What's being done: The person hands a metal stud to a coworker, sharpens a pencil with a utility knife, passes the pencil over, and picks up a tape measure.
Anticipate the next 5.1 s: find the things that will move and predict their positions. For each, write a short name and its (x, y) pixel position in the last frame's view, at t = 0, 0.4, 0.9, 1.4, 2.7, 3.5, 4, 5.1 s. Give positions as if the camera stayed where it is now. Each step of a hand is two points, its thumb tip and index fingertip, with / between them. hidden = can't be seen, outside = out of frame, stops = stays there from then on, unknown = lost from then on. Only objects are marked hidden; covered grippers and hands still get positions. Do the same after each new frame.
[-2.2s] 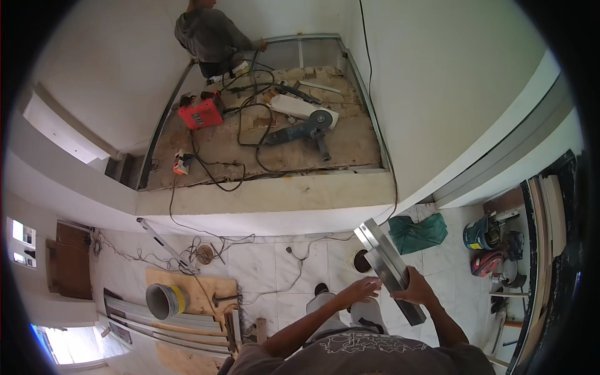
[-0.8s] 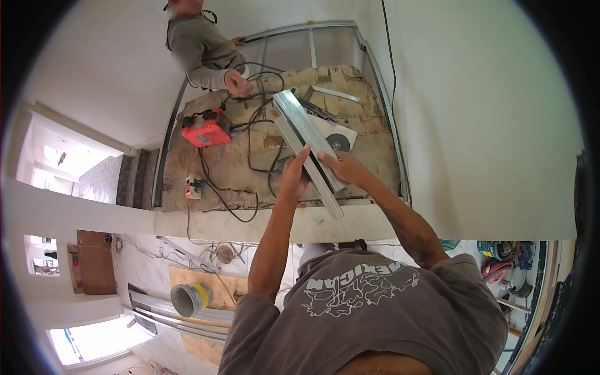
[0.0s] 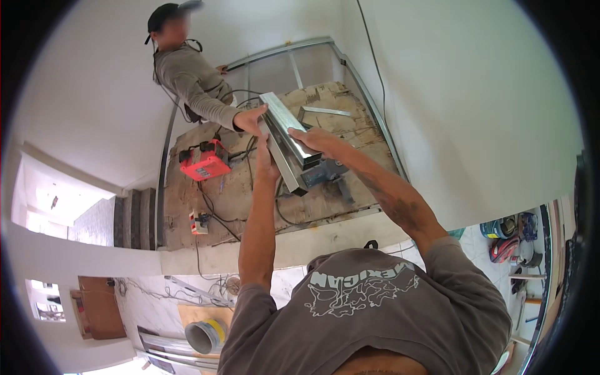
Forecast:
bunch of short metal studs: (286, 139) (280, 118) (320, 103) stops
left hand: (267, 132)/(280, 129) (265, 113)/(283, 111) (269, 176)/(282, 176) (281, 235)/(285, 239) (306, 256)/(297, 259) (335, 334)/(340, 337) (321, 343)/(323, 342) outside/(342, 370)
right hand: (291, 130)/(298, 149) (282, 112)/(289, 125) (354, 128)/(346, 134) (399, 225)/(402, 230) (394, 226)/(402, 231) (396, 219)/(406, 221) (393, 235)/(397, 236) (321, 300)/(327, 297)

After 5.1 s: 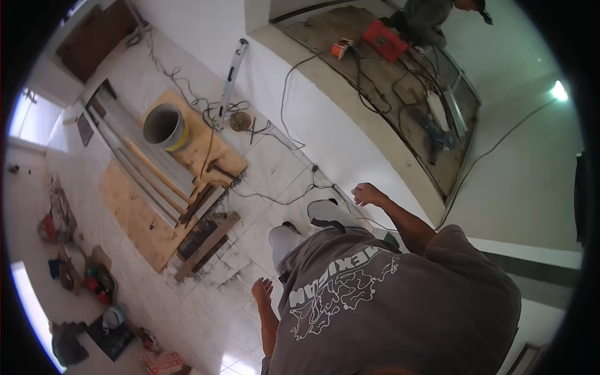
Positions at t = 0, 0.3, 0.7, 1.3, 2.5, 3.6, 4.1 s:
left hand: (260, 275)/(263, 273) (238, 245)/(240, 246) (242, 199)/(244, 201) (257, 190)/(258, 194) (245, 198)/(250, 199) (268, 174)/(272, 175) (262, 166)/(265, 167)
right hand: (353, 191)/(355, 195) (372, 202)/(371, 205) (372, 188)/(370, 194) (378, 157)/(377, 160) (294, 71)/(297, 75) (238, 69)/(242, 71) (227, 67)/(232, 69)

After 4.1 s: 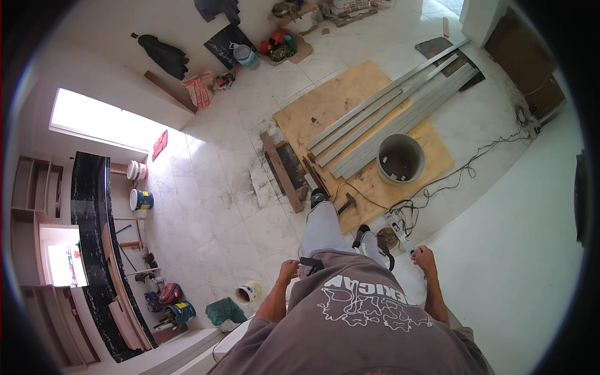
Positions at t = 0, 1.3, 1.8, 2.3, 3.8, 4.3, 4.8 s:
left hand: (298, 260)/(300, 260) (252, 234)/(255, 237) (247, 193)/(250, 195) (281, 210)/(282, 212) (324, 204)/(322, 204) (316, 190)/(316, 190) (319, 204)/(319, 205)
right hand: (416, 247)/(414, 251) (368, 282)/(366, 285) (313, 307)/(312, 308) (311, 315)/(308, 314) (256, 276)/(254, 271) (258, 279)/(256, 273) (298, 309)/(297, 306)

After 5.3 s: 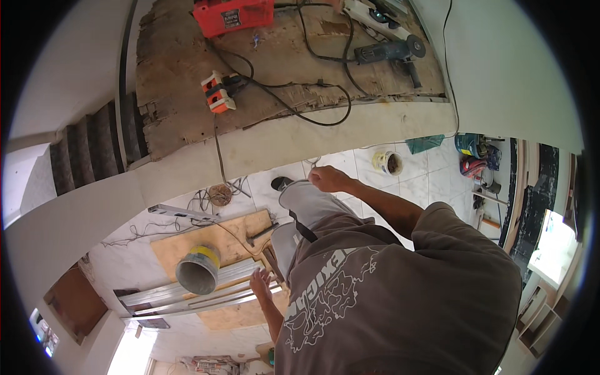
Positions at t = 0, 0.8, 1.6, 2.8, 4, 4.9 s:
pencil: hidden hidden hidden hidden (218, 183) (231, 212)
left hand: (257, 269)/(259, 267) (251, 254)/(255, 252) (260, 220)/(261, 217) (235, 216)/(233, 216) (251, 203)/(251, 204) (265, 242)/(264, 241)
right hand: (315, 179)/(313, 179) (294, 179)/(295, 180) (258, 193)/(261, 191) (227, 183)/(224, 181) (224, 179)/(224, 178) (235, 214)/(236, 211)

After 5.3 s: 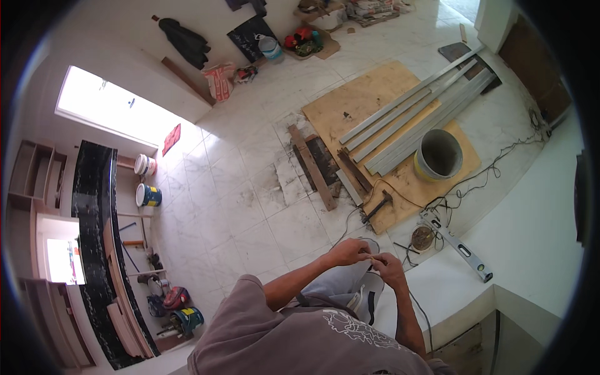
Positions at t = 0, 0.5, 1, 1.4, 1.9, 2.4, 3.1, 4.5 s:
pencil: (372, 258) (322, 254) (203, 246) (174, 273) (160, 307) (174, 335) hidden hidden
left hand: (369, 257)/(368, 253) (313, 255)/(317, 255) (202, 253)/(205, 247) (175, 272)/(178, 268) (158, 304)/(160, 305) (172, 333)/(174, 333) (171, 322)/(172, 322) (182, 326)/(187, 327)
right hand: (374, 261)/(374, 259) (331, 251)/(332, 252) (201, 241)/(204, 240) (170, 269)/(172, 269) (149, 290)/(151, 290) (158, 310)/(160, 309) (182, 313)/(184, 311) (177, 319)/(179, 317)

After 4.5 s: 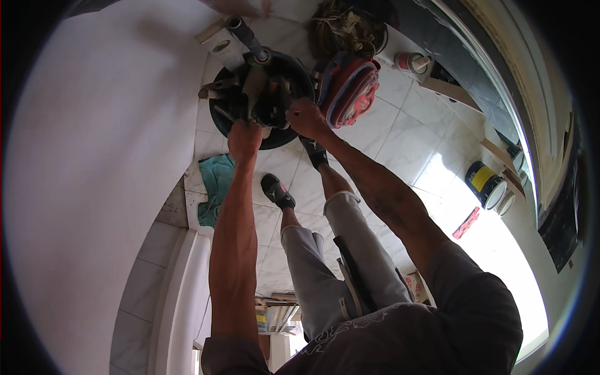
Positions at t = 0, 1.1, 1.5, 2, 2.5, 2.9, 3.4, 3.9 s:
black and orange utility knife: hidden hidden hidden hidden (304, 120) (316, 122) (321, 142) (337, 124)
khaki tool pouch: (262, 96) (257, 97) (262, 96) (261, 97) (263, 99) (262, 96) (249, 100) (255, 95)
left hand: (253, 121)/(246, 127) (265, 117)/(258, 125) (265, 118)/(256, 125) (265, 118)/(258, 126) (262, 117)/(248, 110) (278, 118)/(282, 105) (268, 121)/(272, 116) (271, 119)/(271, 117)
right hand: (287, 112)/(291, 112) (273, 118)/(275, 109) (276, 115)/(276, 110) (275, 118)/(275, 114) (321, 111)/(326, 102) (291, 118)/(295, 117) (299, 123)/(301, 120) (317, 103)/(317, 101)

